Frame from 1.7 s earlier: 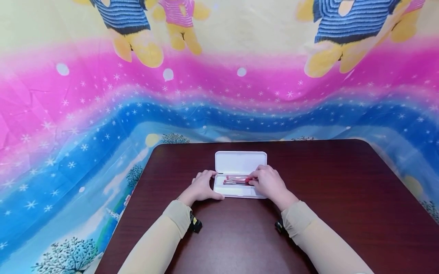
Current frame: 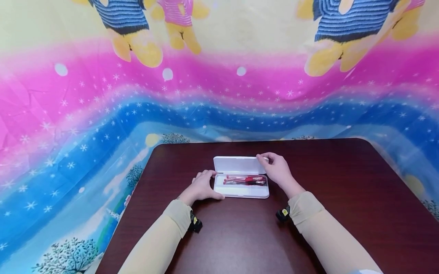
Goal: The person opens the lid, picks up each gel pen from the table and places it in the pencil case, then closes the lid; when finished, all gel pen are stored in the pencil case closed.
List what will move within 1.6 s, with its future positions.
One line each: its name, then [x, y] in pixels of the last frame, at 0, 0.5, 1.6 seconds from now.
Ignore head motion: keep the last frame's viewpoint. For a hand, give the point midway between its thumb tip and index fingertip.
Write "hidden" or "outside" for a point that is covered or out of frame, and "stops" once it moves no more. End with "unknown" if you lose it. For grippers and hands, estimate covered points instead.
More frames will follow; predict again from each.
white pencil case lid: [239, 164] [239, 172] [240, 183]
right hand: [260, 157] [252, 173] [247, 191]

